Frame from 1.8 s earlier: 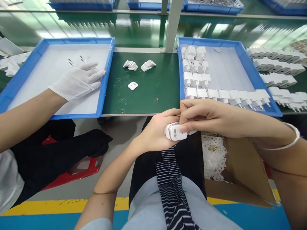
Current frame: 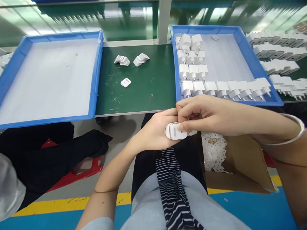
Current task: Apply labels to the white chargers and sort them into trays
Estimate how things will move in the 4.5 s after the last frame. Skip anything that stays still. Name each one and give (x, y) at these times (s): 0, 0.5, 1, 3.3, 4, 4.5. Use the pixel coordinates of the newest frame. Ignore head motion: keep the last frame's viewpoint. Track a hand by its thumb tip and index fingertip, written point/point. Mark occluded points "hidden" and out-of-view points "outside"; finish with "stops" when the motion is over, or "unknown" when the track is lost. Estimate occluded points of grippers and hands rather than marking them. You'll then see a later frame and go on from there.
white charger: (172, 131) (170, 131) (164, 136) hidden (45, 103) (45, 103)
white charger: (192, 132) (190, 129) (185, 134) (62, 98) stops
white charger: hidden hidden hidden (272, 61) (154, 115) (146, 129)
white charger: hidden hidden hidden (296, 51) (169, 107) (165, 128)
white printed label: (178, 131) (175, 130) (163, 136) hidden hidden hidden
left hand: (188, 135)/(186, 133) (186, 137)/(187, 131) (179, 144)/(182, 130) (149, 113)/(142, 100) (178, 120)/(169, 96) (170, 145)/(172, 116)
right hand: (177, 129)/(196, 132) (174, 129)/(199, 124) (159, 124)/(186, 123) (267, 58)/outside (165, 129)/(181, 110) (173, 120)/(173, 114)

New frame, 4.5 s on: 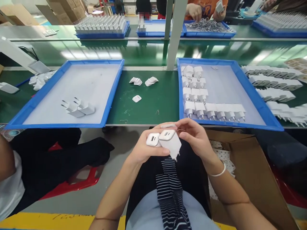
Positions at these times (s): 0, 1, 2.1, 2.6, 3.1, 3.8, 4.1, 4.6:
white charger: (153, 139) (167, 139) (171, 140) (173, 141) (173, 141) stops
white charger: (170, 141) (185, 138) (185, 135) (186, 136) stops
left hand: (173, 156)/(176, 130) (191, 155)/(189, 131) (180, 139)/(189, 127) (180, 140)/(191, 130) (183, 141)/(192, 131) (188, 144)/(192, 134) (187, 144)/(191, 134) (189, 145)/(193, 135)
right hand: (177, 134)/(177, 128) (190, 127)/(194, 124) (188, 139)/(188, 133) (189, 138)/(189, 134) (189, 138)/(190, 134) (187, 138)/(191, 136) (186, 136)/(190, 136) (186, 136)/(190, 137)

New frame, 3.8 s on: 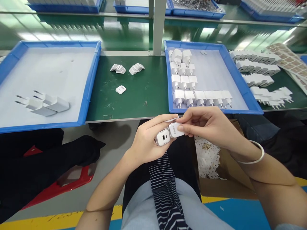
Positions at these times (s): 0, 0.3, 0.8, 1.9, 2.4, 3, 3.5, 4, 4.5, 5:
white charger: (163, 137) (162, 137) (163, 137) (145, 137) (146, 137) (145, 140) (144, 140) (150, 140) (154, 138) (152, 140)
white charger: (176, 130) (174, 129) (173, 131) (159, 135) (155, 135) (151, 133) (147, 133) (153, 132) (161, 130) hidden
white printed label: (177, 130) (176, 129) (176, 130) (164, 132) (166, 129) hidden hidden hidden hidden (175, 131)
white printed label: hidden hidden hidden hidden (186, 113) (159, 135) (158, 135) (160, 135) (160, 135) (157, 137)
left hand: (177, 137)/(181, 127) (176, 137)/(180, 126) (178, 137)/(182, 127) (173, 147)/(171, 125) (170, 140)/(169, 123) (170, 132)/(170, 119) (169, 130)/(170, 118) (170, 130)/(173, 121) (171, 130)/(175, 121) (177, 139)/(179, 125)
right hand: (176, 131)/(180, 128) (175, 129)/(178, 129) (174, 129)/(179, 129) (178, 126)/(176, 125) (187, 118)/(188, 127) (163, 136)/(168, 144) (162, 135)/(168, 143) (164, 135)/(178, 144) (166, 133)/(182, 142) (178, 128)/(181, 122)

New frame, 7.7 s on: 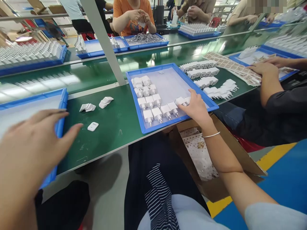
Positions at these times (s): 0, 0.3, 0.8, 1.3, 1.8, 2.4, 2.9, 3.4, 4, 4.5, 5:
white charger: (180, 102) (182, 100) (181, 98) (155, 140) (133, 154) (136, 151) (143, 158) (146, 162) (147, 164) stops
white charger: (188, 101) (189, 98) (186, 95) (166, 128) (144, 149) (150, 148) (155, 150) (158, 154) (160, 157) (161, 158) (161, 160)
white printed label: hidden hidden hidden hidden hidden hidden (163, 152) (157, 157) (159, 160) stops
left hand: (84, 128)/(77, 119) (135, 141)/(134, 132) (148, 145)/(147, 133) (180, 143)/(168, 120) (140, 159)/(156, 141) (153, 163)/(159, 141) (159, 161)/(159, 150) (160, 164)/(162, 155) (160, 168)/(163, 157) (160, 169)/(165, 157) (161, 171)/(165, 158)
right hand: (179, 106)/(188, 90) (180, 104)/(188, 89) (179, 103)/(187, 85) (157, 146)/(184, 135) (162, 141)/(162, 138) (159, 135)/(158, 140) (162, 147)/(171, 154) (155, 155)/(173, 156) (157, 161)/(173, 160) (158, 162)/(175, 161) (158, 165)/(175, 162)

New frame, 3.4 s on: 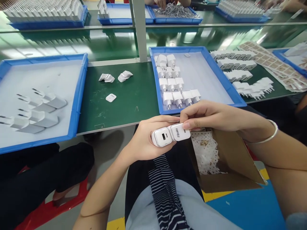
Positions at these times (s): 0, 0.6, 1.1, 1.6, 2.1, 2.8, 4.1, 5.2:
white charger: (162, 137) (163, 139) (162, 140) (162, 141) (159, 142) (148, 136) (161, 141) (162, 141)
white charger: (177, 132) (179, 136) (179, 136) (178, 138) (176, 138) (164, 137) (179, 142) (181, 142)
white printed label: (181, 132) (182, 136) (182, 136) (181, 138) (177, 138) (161, 131) hidden hidden
left hand: (177, 142)/(182, 134) (176, 146)/(183, 135) (177, 146)/(185, 135) (176, 148)/(185, 136) (178, 150)/(185, 137) (159, 154)/(178, 135) (176, 151)/(176, 145) (175, 151)/(175, 145)
right hand: (181, 129)/(196, 135) (181, 135)/(196, 139) (180, 137)/(197, 140) (179, 140)/(197, 141) (175, 139)/(198, 133) (173, 135)/(170, 131) (165, 139)/(174, 145) (163, 141)/(176, 144)

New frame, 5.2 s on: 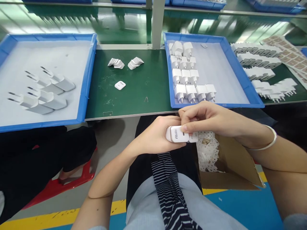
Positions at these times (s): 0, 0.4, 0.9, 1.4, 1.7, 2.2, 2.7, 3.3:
white charger: (172, 134) (173, 135) (174, 137) (172, 134) (170, 134) (158, 132) (152, 138) (125, 139)
white charger: (193, 136) (194, 138) (194, 141) (192, 135) (189, 133) (199, 117) (188, 113) (155, 108)
white printed label: hidden hidden hidden (194, 136) (192, 133) (212, 115) (199, 110) (158, 102)
white printed label: (180, 134) (180, 135) (179, 137) (173, 134) (170, 134) (158, 132) (152, 138) (125, 140)
left hand: (186, 144)/(187, 139) (188, 147)/(188, 140) (190, 150)/(186, 142) (191, 147)/(194, 131) (190, 145)/(195, 126) (178, 142)/(173, 128) (169, 141)/(159, 140) (129, 124)/(136, 140)
right hand: (178, 133)/(190, 137) (177, 135)/(191, 140) (176, 137)/(194, 138) (183, 117)/(196, 125) (193, 150)/(183, 117) (202, 127)/(203, 105) (196, 119)/(195, 101) (154, 113)/(149, 102)

